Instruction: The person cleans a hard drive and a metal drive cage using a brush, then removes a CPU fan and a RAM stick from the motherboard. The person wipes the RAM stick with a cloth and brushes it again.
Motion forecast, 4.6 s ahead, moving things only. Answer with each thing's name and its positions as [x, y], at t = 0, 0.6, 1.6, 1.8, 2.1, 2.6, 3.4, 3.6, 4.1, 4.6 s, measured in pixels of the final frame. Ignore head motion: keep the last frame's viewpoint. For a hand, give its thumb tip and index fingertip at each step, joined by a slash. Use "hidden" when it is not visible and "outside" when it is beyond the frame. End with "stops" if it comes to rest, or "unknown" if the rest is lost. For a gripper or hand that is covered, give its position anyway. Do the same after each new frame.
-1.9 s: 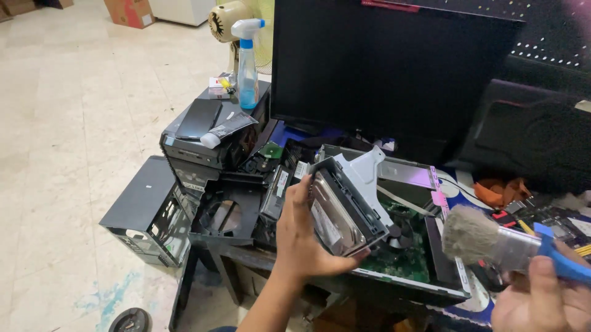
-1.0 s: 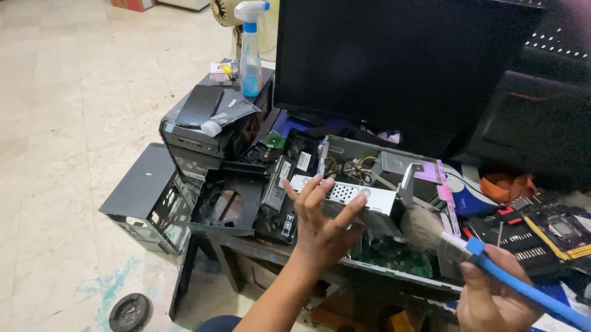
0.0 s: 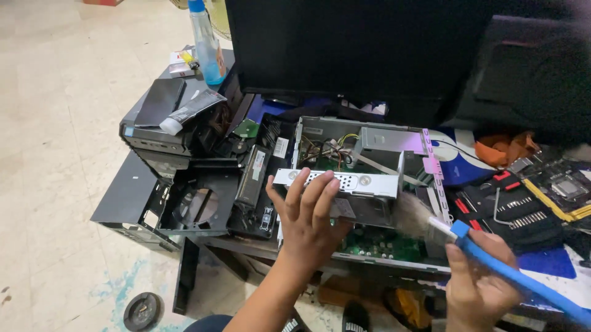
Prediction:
hard drive in metal drive cage: [346, 192] [307, 179] [261, 185] [258, 185] [253, 185] [164, 179] [388, 129] [419, 126] [426, 133] [419, 134]
blue-handled paintbrush: [462, 235] [510, 159] [390, 181] [389, 182] [405, 178] [428, 194] [473, 232] [507, 246] [512, 245] [503, 241]
left hand: [358, 206]/[335, 186] [330, 214]/[237, 168] [231, 196]/[270, 159] [227, 194]/[266, 157] [223, 191]/[261, 155] [182, 205]/[127, 162] [377, 170]/[376, 92] [409, 157]/[415, 93] [421, 157]/[422, 104] [413, 158]/[423, 93]
right hand: [454, 248]/[477, 239] [517, 159]/[523, 149] [399, 180]/[405, 170] [395, 182]/[400, 173] [410, 181]/[413, 171] [433, 192]/[442, 184] [462, 229]/[473, 221] [482, 243]/[497, 234] [485, 248]/[497, 238] [475, 246]/[486, 237]

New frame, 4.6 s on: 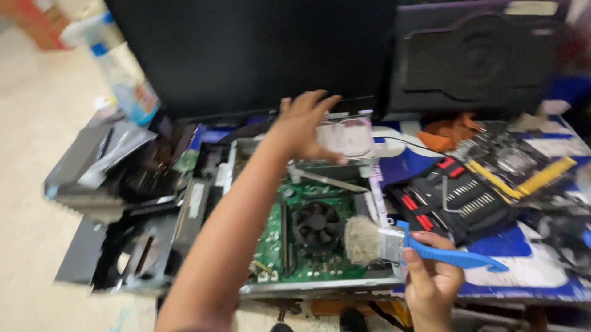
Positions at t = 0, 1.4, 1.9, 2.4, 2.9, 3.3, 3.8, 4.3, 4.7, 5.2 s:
hard drive in metal drive cage: [342, 138] [325, 139] stops
blue-handled paintbrush: [416, 247] [348, 183] [333, 189] [388, 175] [382, 197] [355, 200] [353, 193] stops
left hand: [338, 165]/[336, 95] [240, 250]/[235, 231] [272, 263]/[274, 237] [277, 267]/[272, 232] [254, 259]/[249, 225] [244, 255]/[241, 235] [197, 236]/[203, 227] [214, 234]/[215, 223] [232, 212]/[233, 183] [232, 206]/[229, 178]
right hand: [409, 248]/[419, 235] [334, 193]/[332, 180] [318, 209]/[317, 194] [373, 181]/[379, 145] [372, 192]/[384, 169] [337, 204]/[337, 185] [329, 273]/[279, 218] [331, 260]/[292, 212] [330, 255]/[293, 210] [288, 262]/[284, 249]

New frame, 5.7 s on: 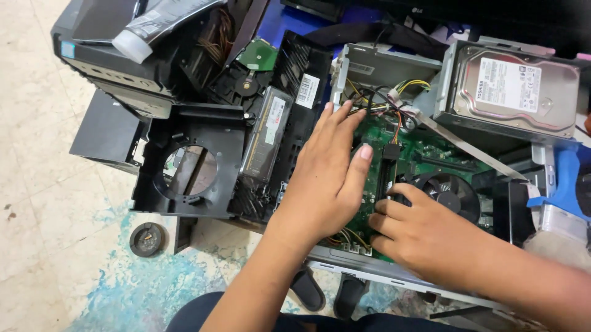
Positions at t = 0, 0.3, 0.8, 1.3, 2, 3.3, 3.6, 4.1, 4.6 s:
left hand: [365, 149]/[361, 114] [366, 151]/[362, 117] [365, 153]/[361, 119] [365, 153]/[361, 119] [364, 155]/[361, 119] [359, 155]/[358, 117] [358, 158]/[357, 119] [357, 156]/[354, 115] [358, 161]/[349, 117]
right hand: [383, 244]/[380, 243] [384, 242]/[392, 245] [386, 243]/[399, 248] [378, 260]/[401, 252] [381, 236]/[371, 232] [346, 224]/[343, 232] [345, 223]/[347, 232] [342, 219]/[349, 228] [343, 222]/[355, 233]

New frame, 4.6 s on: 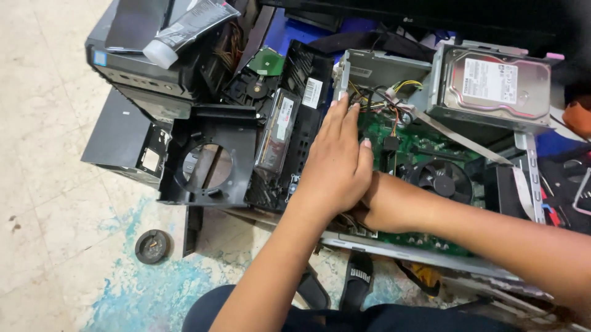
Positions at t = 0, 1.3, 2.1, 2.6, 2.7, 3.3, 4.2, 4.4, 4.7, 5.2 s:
black CPU fan with heatsink: [441, 184] [441, 184] [439, 187] [485, 169] [515, 157] [496, 98] outside outside outside outside
left hand: [365, 143]/[355, 106] [376, 142]/[367, 116] [437, 237]/[461, 156] [482, 227]/[518, 136] [516, 222]/[553, 112] [509, 121]/[515, 76] outside outside outside outside
right hand: [350, 205]/[362, 214] [395, 175]/[388, 165] [526, 203]/[530, 201] [527, 207]/[535, 202] [541, 212]/[547, 205] [549, 258]/[545, 207] outside outside outside outside

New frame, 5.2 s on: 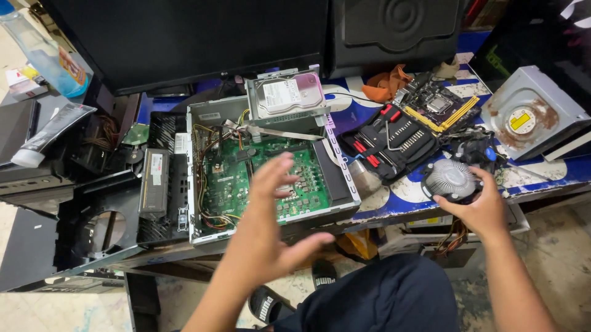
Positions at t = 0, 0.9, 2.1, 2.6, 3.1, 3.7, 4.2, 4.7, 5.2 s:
left hand: [331, 239]/[290, 159] [192, 183]/[173, 159] [219, 197]/[208, 161] [222, 200]/[221, 178] stops
right hand: [440, 199]/[470, 171] [459, 201]/[490, 184] [258, 218]/[250, 219] [263, 157]/[253, 153] [248, 177]/[262, 184] [252, 174]/[265, 181] [261, 213]/[276, 218] stops

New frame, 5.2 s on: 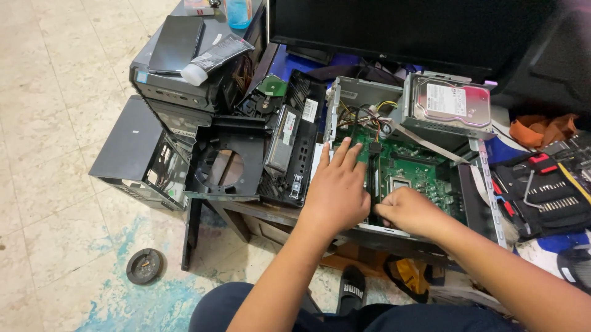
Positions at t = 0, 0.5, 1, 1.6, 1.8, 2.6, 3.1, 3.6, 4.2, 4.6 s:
green RAM stick: [377, 184] [377, 182] [378, 182] [377, 180] [393, 175] [470, 205] [438, 188] [423, 176] [441, 186] [410, 184]
left hand: [363, 193]/[362, 168] [363, 194]/[362, 168] [363, 193]/[362, 168] [364, 195]/[362, 167] [371, 188]/[369, 156] [414, 184]/[422, 177] [397, 173]/[402, 166] [409, 177]/[396, 145] [442, 236]/[423, 132] [365, 201]/[434, 144]
right hand: [378, 211]/[384, 225] [378, 210]/[385, 224] [378, 210]/[385, 224] [381, 208]/[393, 225] [408, 208]/[434, 220] [512, 211]/[524, 231] [466, 194]/[483, 213] [464, 188]/[472, 206] [454, 237]/[436, 233] [455, 202]/[464, 203]

